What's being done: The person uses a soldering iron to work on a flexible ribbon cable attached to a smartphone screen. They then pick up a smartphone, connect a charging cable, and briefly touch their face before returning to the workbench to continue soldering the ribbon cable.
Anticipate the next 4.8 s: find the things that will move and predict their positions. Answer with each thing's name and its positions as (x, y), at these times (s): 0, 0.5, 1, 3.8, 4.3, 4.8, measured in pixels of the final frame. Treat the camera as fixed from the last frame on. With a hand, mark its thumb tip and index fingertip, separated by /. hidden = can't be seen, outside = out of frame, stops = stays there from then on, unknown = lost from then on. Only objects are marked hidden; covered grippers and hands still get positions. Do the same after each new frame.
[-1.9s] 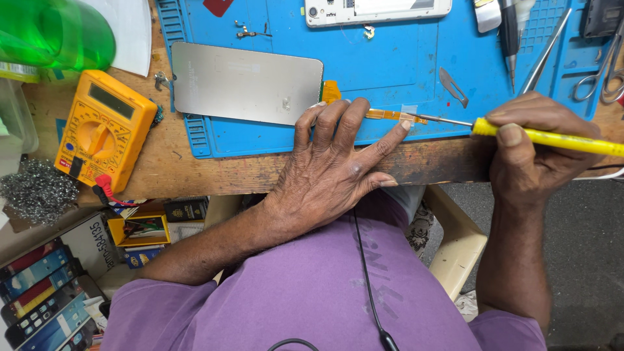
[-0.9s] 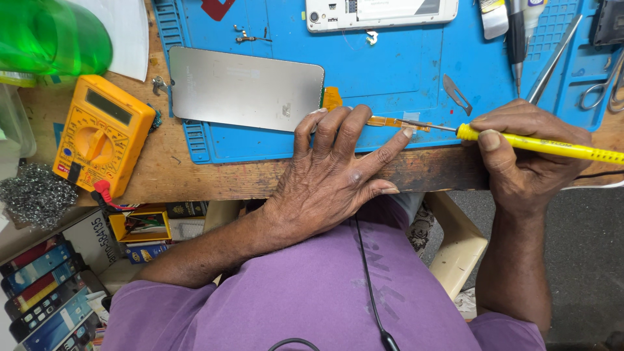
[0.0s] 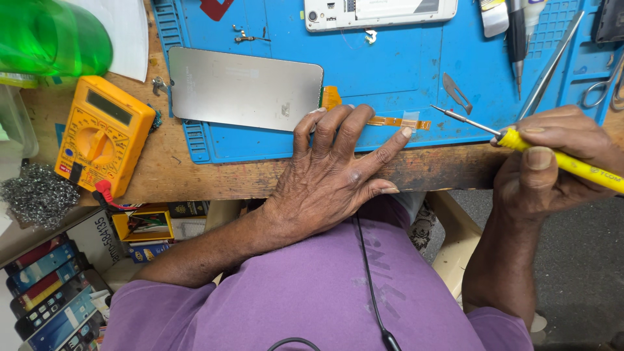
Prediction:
yellow soldering iron: (556, 159) (555, 159) (557, 160) outside hidden hidden
silver-backed phone screen with orange ribbon cable: (247, 89) (247, 89) (247, 89) (247, 89) (390, 57) (277, 112)
left hand: (393, 197)/(406, 138) (393, 196)/(405, 138) (393, 195)/(406, 140) (433, 175)/(457, 107) (411, 139)/(481, 62) (279, 178)/(297, 150)
right hand: (537, 146)/(537, 137) (534, 149)/(537, 138) (536, 150)/(537, 139) outside unknown

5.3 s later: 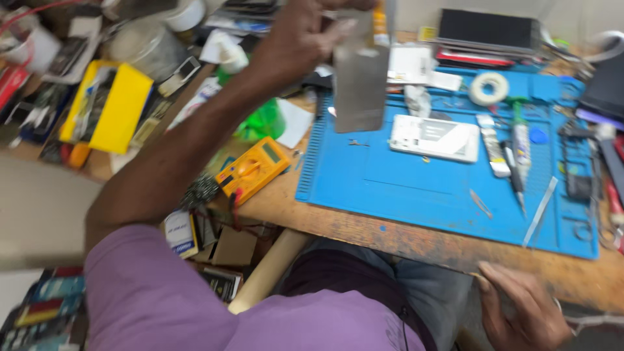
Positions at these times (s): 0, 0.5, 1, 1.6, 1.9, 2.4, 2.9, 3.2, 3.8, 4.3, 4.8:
silver-backed phone screen with orange ribbon cable: (360, 73) (333, 61) (287, 53) stops
black smartphone: outside outside outside outside outside outside outside (469, 263) (430, 289) (481, 313) (484, 330)
left hand: (351, 27)/(372, 7) (303, 73)/(298, 53) (293, 68)/(258, 54) (360, 195)/(356, 151) (349, 186)/(341, 148) (345, 180)/(337, 142) (361, 211)/(378, 184) (429, 235)/(489, 263) (384, 260)/(466, 306) (405, 309)/(456, 276) (380, 320)/(431, 287)
right hand: (484, 279)/(492, 272) (487, 282)/(487, 275) (511, 283)/(522, 274) outside outside outside outside (484, 314)/(488, 293) (432, 341)/(434, 320) outside/(429, 301) outside/(439, 314)

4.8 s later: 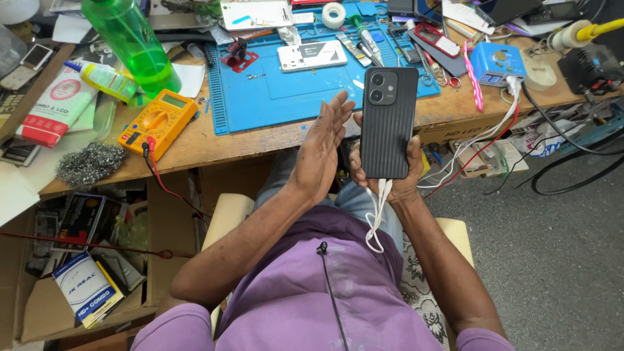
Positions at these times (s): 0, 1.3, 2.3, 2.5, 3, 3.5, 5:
black smartphone: (388, 123) (332, 108) (330, 107) (332, 108) (334, 107) (338, 109) (342, 104)
white multi-head charging cable: (377, 214) (341, 199) (336, 194) (334, 195) (335, 195) (338, 198) (361, 198)
left hand: (320, 109)/(345, 95) (290, 71)/(359, 73) (293, 68)/(360, 70) (294, 67)/(361, 72) (296, 67)/(361, 75) (298, 63)/(365, 73) (292, 58)/(363, 72)
right hand: (422, 141)/(358, 119) (353, 142)/(352, 129) (348, 142)/(345, 128) (347, 143)/(343, 131) (347, 142)/(344, 133) (397, 149)/(399, 149) outside

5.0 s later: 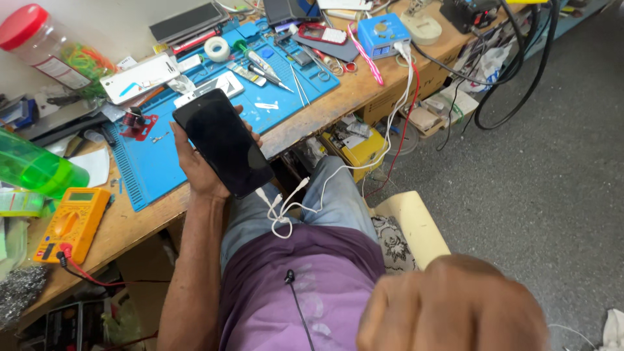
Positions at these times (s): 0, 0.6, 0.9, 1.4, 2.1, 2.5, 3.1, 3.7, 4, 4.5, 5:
black smartphone: (223, 143) (223, 144) (224, 146) (222, 145) (223, 146) (233, 150) (217, 148) (216, 147) (218, 149) (221, 156) (217, 154)
white multi-head charging cable: (279, 214) (280, 216) (278, 217) (276, 217) (276, 217) (272, 225) (272, 218) (272, 218) (273, 219) (263, 229) (259, 225)
left hand: (165, 124)/(238, 110) (165, 126)/(239, 109) (167, 128)/(240, 112) (166, 129)/(237, 111) (172, 127)/(240, 111) (178, 130)/(246, 114) (163, 134)/(232, 116) (160, 132)/(232, 115) (165, 136)/(231, 116) (166, 141)/(231, 120) (161, 140)/(229, 120)
right hand: outside (518, 349)/outside (318, 160)/(323, 163) (287, 151)/(288, 145) (288, 151)/(289, 146) (291, 155)/(289, 150) (286, 152)/(285, 147) (284, 151)/(283, 146) (285, 153)/(285, 148) (282, 156)/(281, 152) (279, 153)/(278, 149)

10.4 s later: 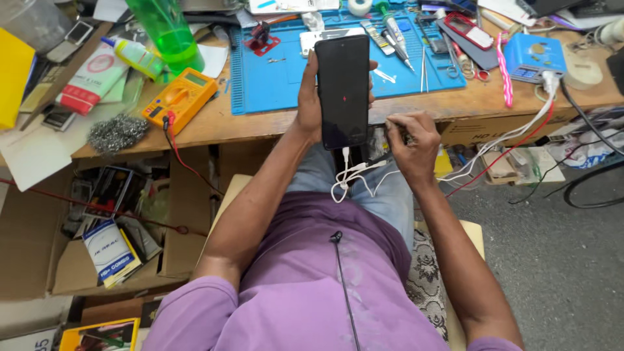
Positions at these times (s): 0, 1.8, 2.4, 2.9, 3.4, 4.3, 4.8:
silver-backed phone screen with orange ribbon cable: outside outside outside outside (229, 26) (309, 82) (301, 75)
left hand: (305, 53)/(370, 65) (263, 88)/(260, 69) (262, 83)/(255, 60) (263, 81)/(255, 58) (256, 13)/outside (318, 79)/(319, 62) (339, 101)/(345, 68)
right hand: (390, 122)/(392, 116) (318, 2)/outside (224, 14)/outside (228, 33)/outside unknown

